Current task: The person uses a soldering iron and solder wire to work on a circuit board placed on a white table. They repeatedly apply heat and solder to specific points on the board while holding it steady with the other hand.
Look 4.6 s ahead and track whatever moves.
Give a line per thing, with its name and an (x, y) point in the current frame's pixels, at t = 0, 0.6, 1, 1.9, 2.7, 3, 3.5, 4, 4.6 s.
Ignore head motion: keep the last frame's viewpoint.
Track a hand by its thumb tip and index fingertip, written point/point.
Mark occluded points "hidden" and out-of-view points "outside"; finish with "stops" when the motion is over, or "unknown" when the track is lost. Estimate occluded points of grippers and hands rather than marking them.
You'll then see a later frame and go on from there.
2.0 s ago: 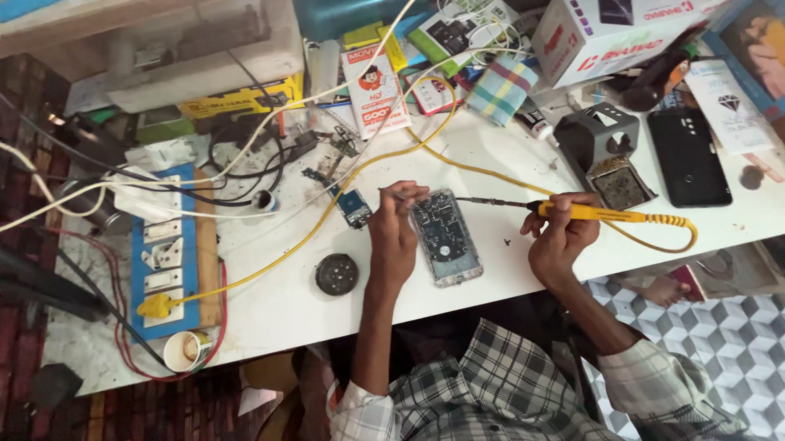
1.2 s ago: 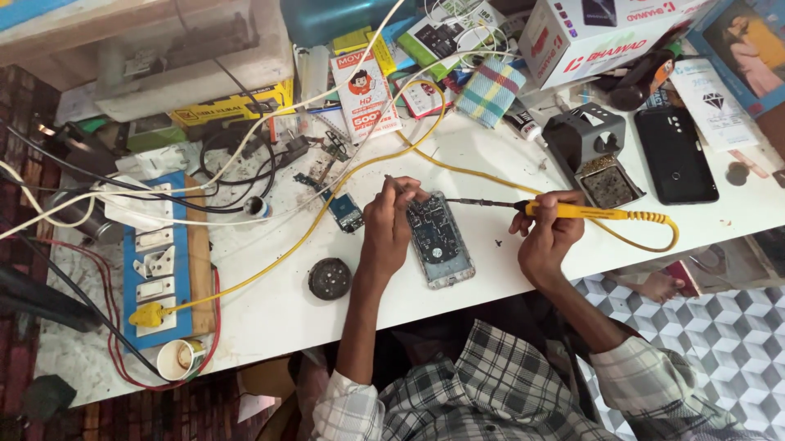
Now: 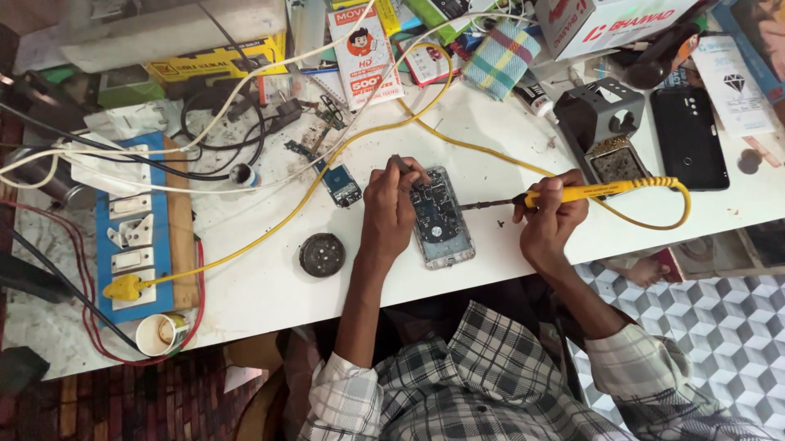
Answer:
yellow soldering iron: (564, 194) (567, 202) (567, 205) (575, 212) (576, 212) (578, 213) (583, 213) (582, 211) (575, 213)
metal tweezers: (404, 167) (403, 173) (409, 178) stops
left hand: (409, 173)/(419, 175) (412, 179)/(420, 177) (415, 184)/(423, 183) (412, 190)/(421, 185) stops
right hand: (555, 181)/(546, 188) (559, 187)/(550, 196) (559, 193)/(550, 197) (574, 199)/(562, 202) (578, 201)/(565, 203) (580, 200)/(568, 204) (584, 199)/(571, 201) (584, 196)/(568, 198) (570, 199)/(562, 202)

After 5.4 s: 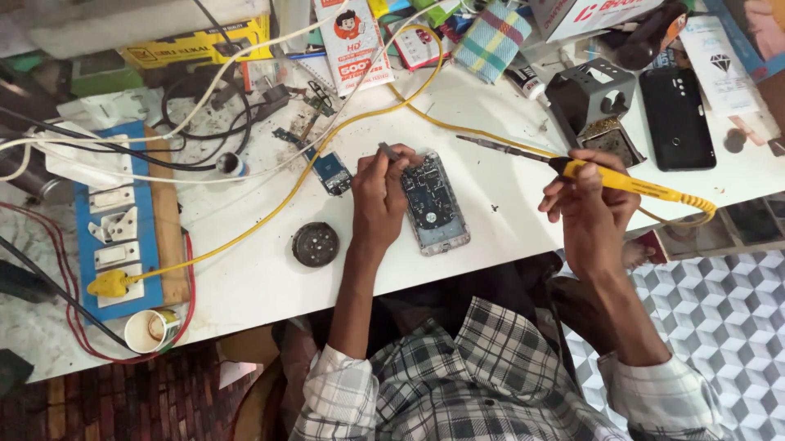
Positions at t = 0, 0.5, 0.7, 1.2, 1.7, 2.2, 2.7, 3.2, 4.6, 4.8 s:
yellow soldering iron: (591, 174) (605, 176) (587, 183) (561, 187) stops
left hand: (401, 159)/(410, 154) (396, 162)/(409, 153) (394, 166)/(410, 154) (396, 167)/(411, 157) (393, 175)/(412, 160) stops
right hand: (592, 169)/(577, 157) (605, 167)/(577, 172) (577, 171)/(561, 177) (547, 176)/(526, 187) (546, 177)/(528, 188) (550, 177)/(532, 187) (554, 175)/(543, 182) (551, 176)/(538, 184) (548, 175)/(533, 185) (551, 177)/(538, 190)

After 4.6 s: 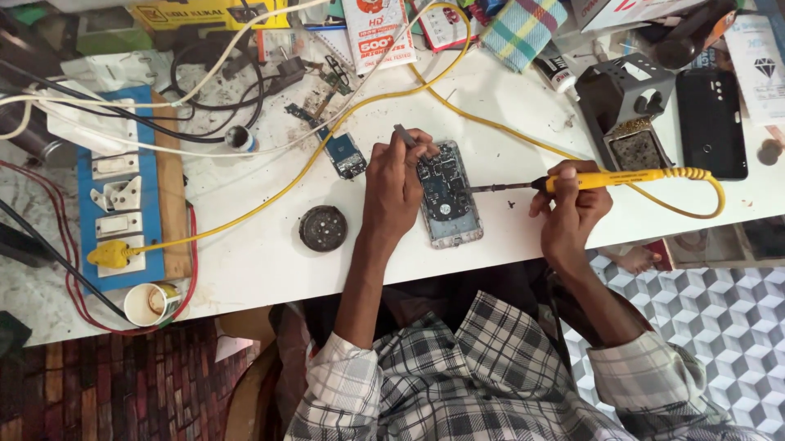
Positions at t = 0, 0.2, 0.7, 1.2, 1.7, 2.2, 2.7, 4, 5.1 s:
yellow soldering iron: (584, 181) (586, 186) (592, 187) (590, 186) (587, 184) (586, 200) (576, 216) (587, 248) (592, 347)
metal tweezers: (406, 137) (405, 138) (406, 137) (408, 138) (401, 140) (277, 293) hidden (404, 310) (411, 320)
round dark metal tin: (323, 228) (323, 228) (323, 228) (323, 228) (323, 228) (323, 228) (339, 222) (421, 240) (414, 235)
left hand: (411, 153)/(428, 140) (410, 155)/(426, 140) (408, 155)/(424, 136) (410, 156)/(426, 142) (414, 148)/(421, 142) (294, 280)/(298, 281) (364, 236)/(317, 211) (437, 256)/(391, 225) (426, 254)/(387, 226)
right hand: (570, 168)/(552, 177) (573, 170)/(557, 182) (582, 174)/(565, 182) (579, 172)/(563, 181) (576, 171)/(561, 174) (578, 185)/(562, 189) (557, 204)/(561, 202) (559, 243)/(551, 225) (559, 312)/(555, 306)

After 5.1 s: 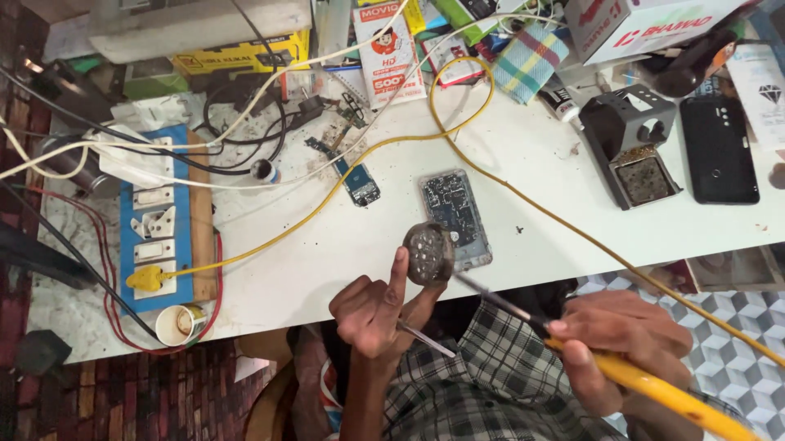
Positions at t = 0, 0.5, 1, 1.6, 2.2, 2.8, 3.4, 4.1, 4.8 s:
yellow soldering iron: (613, 370) (608, 342) (623, 315) (624, 322) (609, 299) (618, 322) (641, 349) (646, 285) (588, 214)
metal tweezers: (426, 339) (433, 335) (428, 337) (434, 328) (425, 326) (429, 334) (414, 338) (415, 335) (353, 272)
round dark metal tin: (428, 254) (436, 255) (435, 254) (441, 246) (454, 251) (464, 257) (453, 261) (441, 255) (349, 256)
left hand: (441, 273)/(402, 245) (444, 278)/(414, 246) (445, 278)/(403, 246) (450, 269)/(410, 233) (459, 277)/(423, 235) (468, 280)/(438, 240) (456, 283)/(426, 242) (450, 271)/(421, 255) (375, 268)/(309, 256)
right hand: (577, 333)/(572, 326) (578, 303)/(578, 306) (591, 287)/(580, 285) (604, 289)/(588, 287) (589, 279)/(574, 276) (593, 291)/(582, 287) (609, 320)/(609, 314) (649, 261)/(622, 262) (575, 205)/(570, 203)

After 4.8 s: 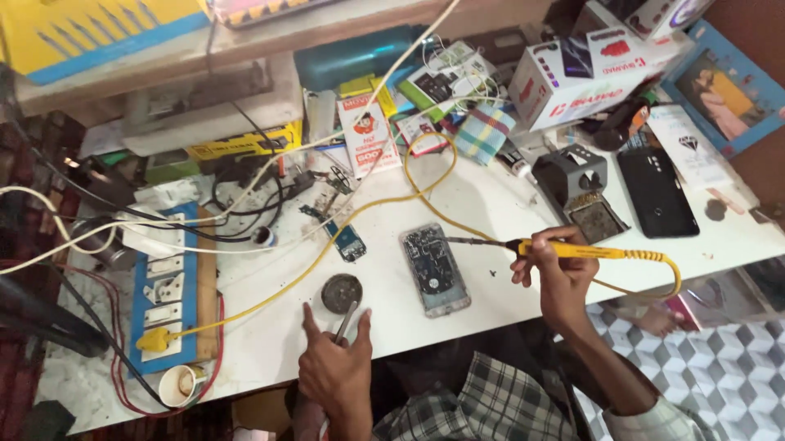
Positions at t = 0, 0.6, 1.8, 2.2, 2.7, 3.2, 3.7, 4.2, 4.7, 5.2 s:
yellow soldering iron: (554, 249) (559, 250) (563, 261) (561, 264) (565, 266) (563, 268) (562, 271) (560, 274) (553, 279) (563, 278)
metal tweezers: (346, 322) (389, 239) (400, 225) (427, 235) (416, 243) (404, 241) (400, 243) (400, 242) (403, 251) (403, 255)
left hand: (366, 316)/(304, 309) (394, 241)/(413, 242) (413, 231)/(427, 234) (428, 240)/(438, 242) (419, 248)/(429, 250) (412, 244)/(423, 240) (408, 246)/(421, 248) (415, 246)/(426, 245) (413, 252)/(422, 259) (412, 256)/(421, 263)
right hand: (542, 241)/(538, 240) (544, 236)/(545, 233) (549, 248)/(547, 248) (545, 249)/(546, 246) (543, 251)/(545, 246) (543, 253)/(545, 247) (543, 257)/(544, 253) (540, 258)/(542, 254) (535, 262)/(536, 259) (561, 266)/(541, 262)

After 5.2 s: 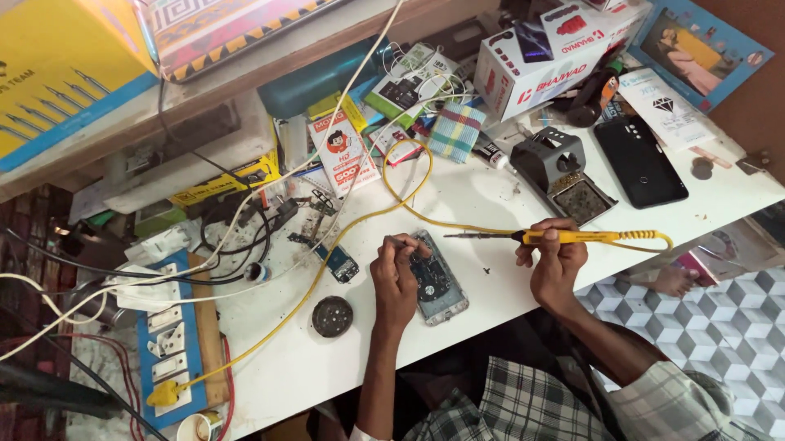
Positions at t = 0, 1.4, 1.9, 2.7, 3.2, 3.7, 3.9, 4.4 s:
yellow soldering iron: (558, 236) (549, 233) (547, 234) (546, 235) (549, 240) (555, 234) (555, 234) (545, 247)
metal tweezers: (397, 243) (388, 241) (388, 249) (385, 244) (388, 257) (386, 258) (375, 261) (385, 256)
left hand: (405, 242)/(416, 248) (398, 249)/(406, 250) (401, 267)/(404, 248) (394, 245)/(405, 247) (394, 257)/(403, 256) (393, 257)/(404, 256) (383, 260)/(393, 254) (396, 256)/(408, 253)
right hand: (553, 225)/(535, 225) (539, 222)/(523, 219) (541, 226)/(525, 221) (541, 229)/(523, 223) (536, 229)/(524, 227) (543, 220)/(538, 222) (545, 222)/(538, 229) (537, 232)/(529, 238)

